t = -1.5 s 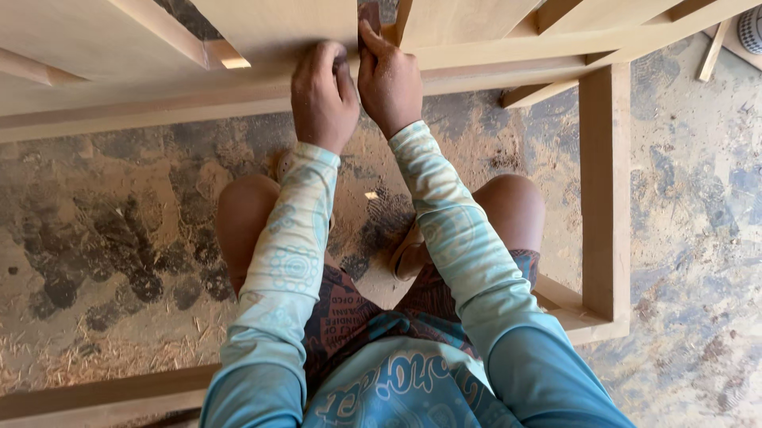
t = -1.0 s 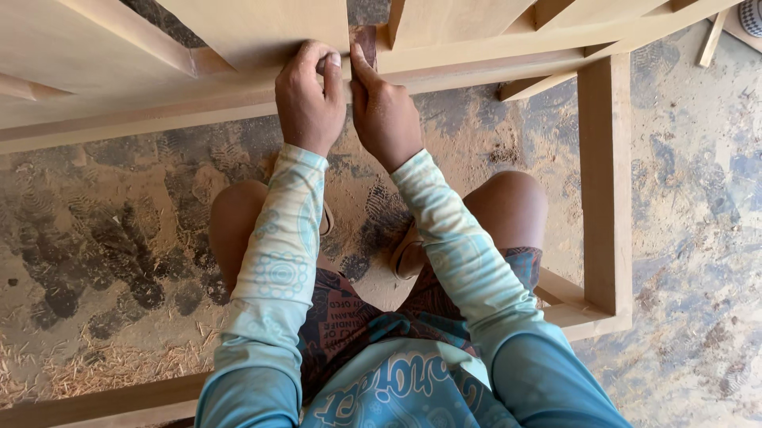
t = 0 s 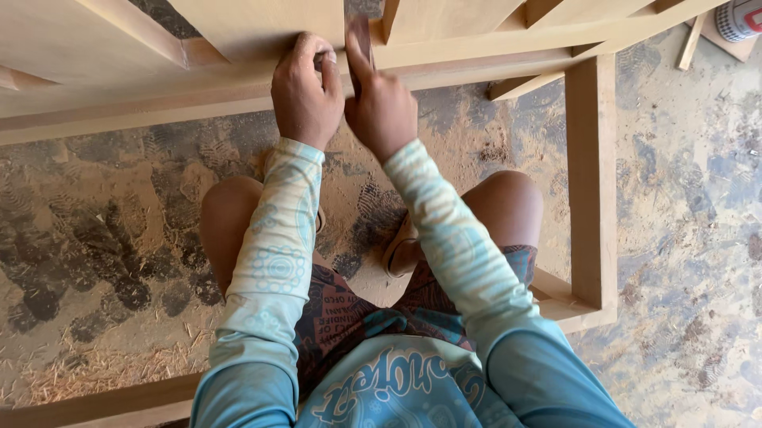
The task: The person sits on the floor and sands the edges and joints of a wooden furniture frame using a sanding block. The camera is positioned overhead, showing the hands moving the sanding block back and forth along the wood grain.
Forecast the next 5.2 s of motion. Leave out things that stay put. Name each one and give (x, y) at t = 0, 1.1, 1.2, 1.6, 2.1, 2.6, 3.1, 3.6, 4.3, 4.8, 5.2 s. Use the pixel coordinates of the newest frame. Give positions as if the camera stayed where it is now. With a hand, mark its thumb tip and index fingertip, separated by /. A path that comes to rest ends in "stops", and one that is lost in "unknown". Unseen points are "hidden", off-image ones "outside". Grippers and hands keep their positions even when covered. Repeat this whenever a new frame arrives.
folded reddish-brown sandpaper: (360, 48) (352, 14) (353, 10) (367, 33) (385, 60) (369, 69) (367, 46) (378, 76) (373, 77) (367, 89) (365, 68)
left hand: (330, 54)/(327, 57) (345, 46)/(344, 44) (340, 44)/(337, 40) (346, 61)/(346, 57) (355, 68)/(355, 70) (341, 67)/(342, 73) (342, 66)/(343, 70) stops
right hand: (359, 77)/(351, 26) (361, 58)/(355, 6) (362, 58)/(354, 28) (361, 66)/(366, 18) (379, 95)/(373, 54) (374, 96)/(362, 49) (371, 97)/(367, 40) (386, 97)/(367, 46) (378, 112)/(365, 64) (367, 100)/(363, 45) (368, 98)/(360, 41)

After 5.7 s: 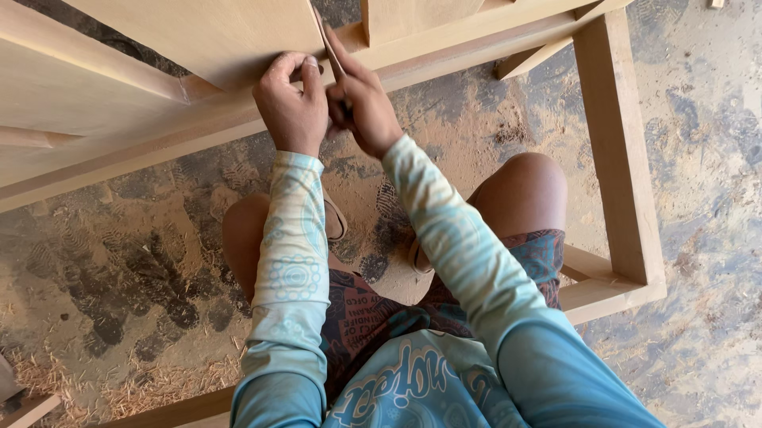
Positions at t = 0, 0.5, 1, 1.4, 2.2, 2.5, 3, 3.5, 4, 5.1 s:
folded reddish-brown sandpaper: (333, 59) (371, 111) (334, 28) (340, 53) (336, 65) (336, 62) (348, 52) (342, 56) (334, 41) (340, 41)
left hand: (311, 58)/(315, 62) (307, 57)/(314, 61) (309, 61)/(315, 65) (309, 59)/(316, 63) (342, 118)/(317, 52) (361, 109)/(322, 49) (355, 95)/(343, 47) (349, 94)/(330, 46) (348, 76)/(334, 40) (354, 68)/(337, 32)
right hand: (339, 95)/(330, 34) (382, 131)/(353, 83) (344, 72)/(325, 9) (359, 93)/(337, 38) (349, 84)/(333, 84) (355, 83)/(345, 81) (389, 69)/(365, 77) (392, 61)/(359, 83) (392, 60)/(362, 83) (382, 58)/(363, 84)

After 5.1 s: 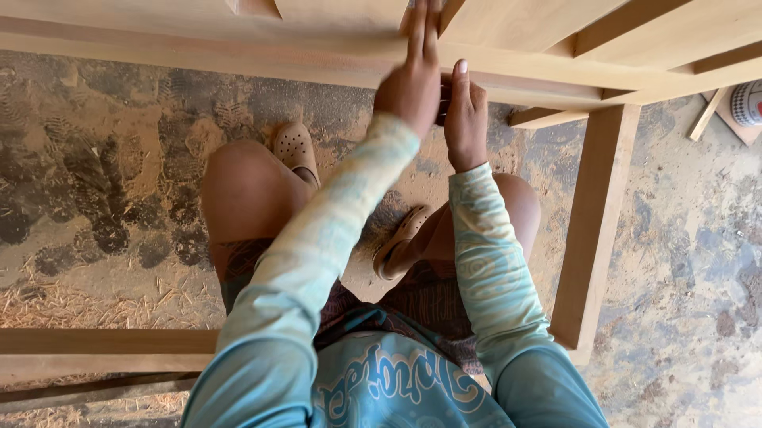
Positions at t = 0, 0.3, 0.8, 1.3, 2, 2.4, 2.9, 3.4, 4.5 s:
folded reddish-brown sandpaper: (419, 29) (417, 18) (417, 23) hidden hidden (426, 23) (428, 24) (431, 25) (399, 104)
left hand: (420, 59)/(420, 19) (430, 52)/(419, 6) (422, 53)/(418, 11) (413, 65)/(408, 35) (421, 63)/(418, 21) (429, 60)/(424, 15) (435, 56)/(430, 4) (433, 62)/(426, 18) outside
right hand: (466, 61)/(429, 77) (467, 61)/(429, 80) (467, 62)/(429, 78) (468, 60)/(433, 79) (462, 62)/(433, 85) (464, 74)/(434, 98) (466, 75)/(438, 95) (471, 73)/(438, 93) (409, 97)/(400, 102)

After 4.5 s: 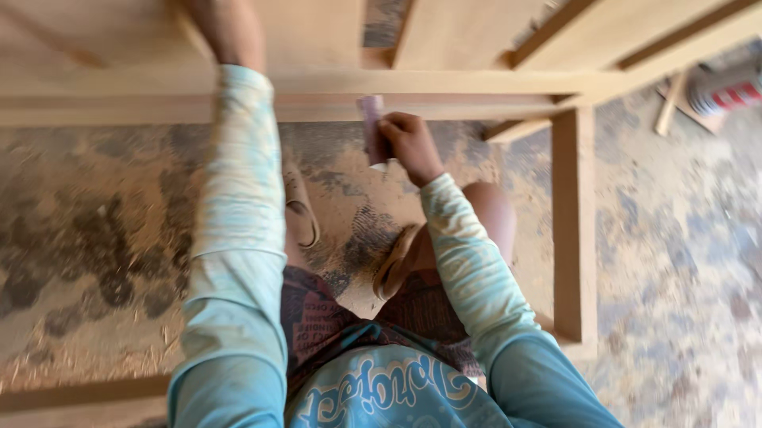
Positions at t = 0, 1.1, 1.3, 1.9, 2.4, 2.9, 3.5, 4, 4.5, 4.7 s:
folded reddish-brown sandpaper: (374, 131) (372, 129) (376, 127) (388, 105) (405, 94) (399, 71) (385, 82) (406, 66) (402, 82) (402, 76)
left hand: outside outside outside (386, 123)/(380, 91) (398, 113)/(397, 73) (400, 99)/(401, 54) (387, 99)/(393, 53) (419, 89)/(403, 60) (417, 97)/(407, 73) (425, 92)/(401, 60)
right hand: (383, 123)/(375, 129) (380, 118)/(375, 131) (382, 118)/(377, 131) (403, 100)/(392, 100) (413, 111)/(423, 90) (413, 102)/(413, 95) (423, 99)/(415, 98) (440, 92)/(421, 98) (436, 94)/(418, 101) (442, 100)/(418, 102)

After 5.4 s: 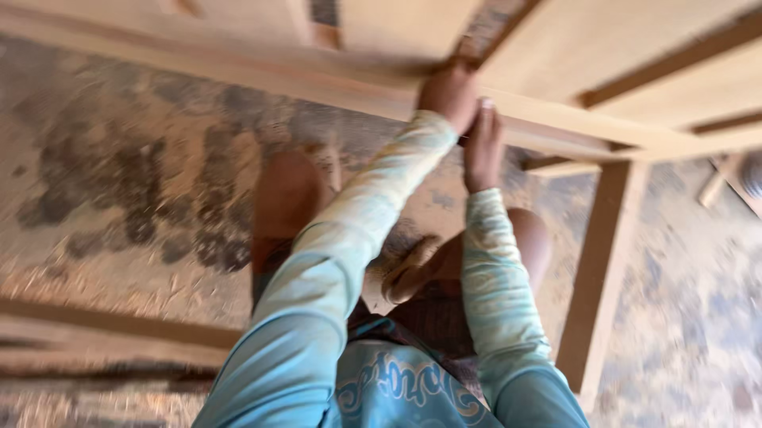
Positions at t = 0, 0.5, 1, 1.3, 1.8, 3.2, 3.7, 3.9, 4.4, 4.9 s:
folded reddish-brown sandpaper: (464, 57) (449, 85) (447, 90) (445, 93) (443, 99) (478, 97) (486, 77) (489, 80) (483, 102) (495, 85)
left hand: (467, 95)/(459, 62) (445, 94)/(455, 58) (450, 84)/(446, 57) (442, 77)/(453, 37) (427, 141)/(442, 93) (478, 116)/(478, 60) (488, 117)/(477, 73) (489, 120)/(481, 65) (483, 128)/(485, 66) (498, 120)/(492, 58)
right hand: (490, 110)/(470, 108) (487, 104)/(464, 105) (486, 106)/(459, 110) (482, 102)/(455, 112) (451, 110)/(438, 108) (507, 117)/(483, 131) (512, 120)/(484, 128) (512, 123)/(486, 126) (520, 116)/(484, 130) (524, 127)/(488, 141)

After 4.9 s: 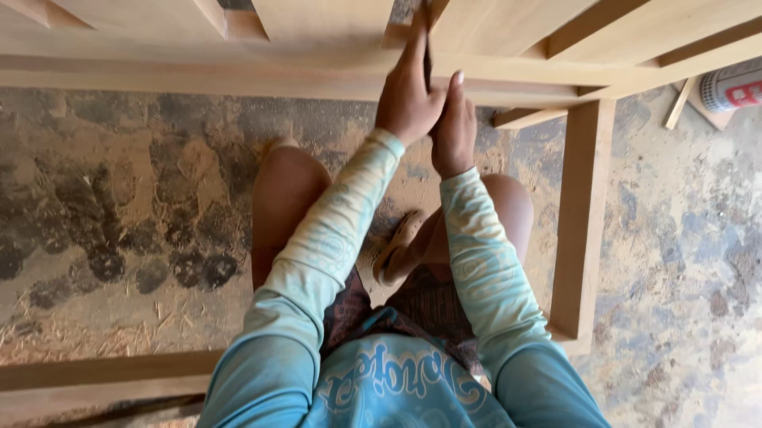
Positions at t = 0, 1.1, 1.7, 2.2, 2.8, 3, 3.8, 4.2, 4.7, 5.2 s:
folded reddish-brown sandpaper: (427, 50) (422, 71) (419, 66) (421, 54) (388, 91) (408, 109) (422, 124) (433, 110) (405, 72) (414, 45)
left hand: (439, 87)/(418, 21) (428, 95)/(415, 29) (427, 91)/(415, 27) (427, 92)/(411, 39) (381, 132)/(372, 83) (397, 152)/(399, 94) (397, 97)/(396, 41) (397, 83)/(408, 60) (411, 75)/(407, 52) (407, 68)/(397, 38)
right hand: (465, 91)/(432, 112) (448, 87)/(417, 110) (449, 87)/(417, 108) (453, 82)/(426, 108) (432, 93)/(407, 111) (406, 101)/(397, 120) (432, 113)/(421, 127) (433, 120)/(430, 113) (395, 110)/(418, 64) (409, 84)/(421, 47)

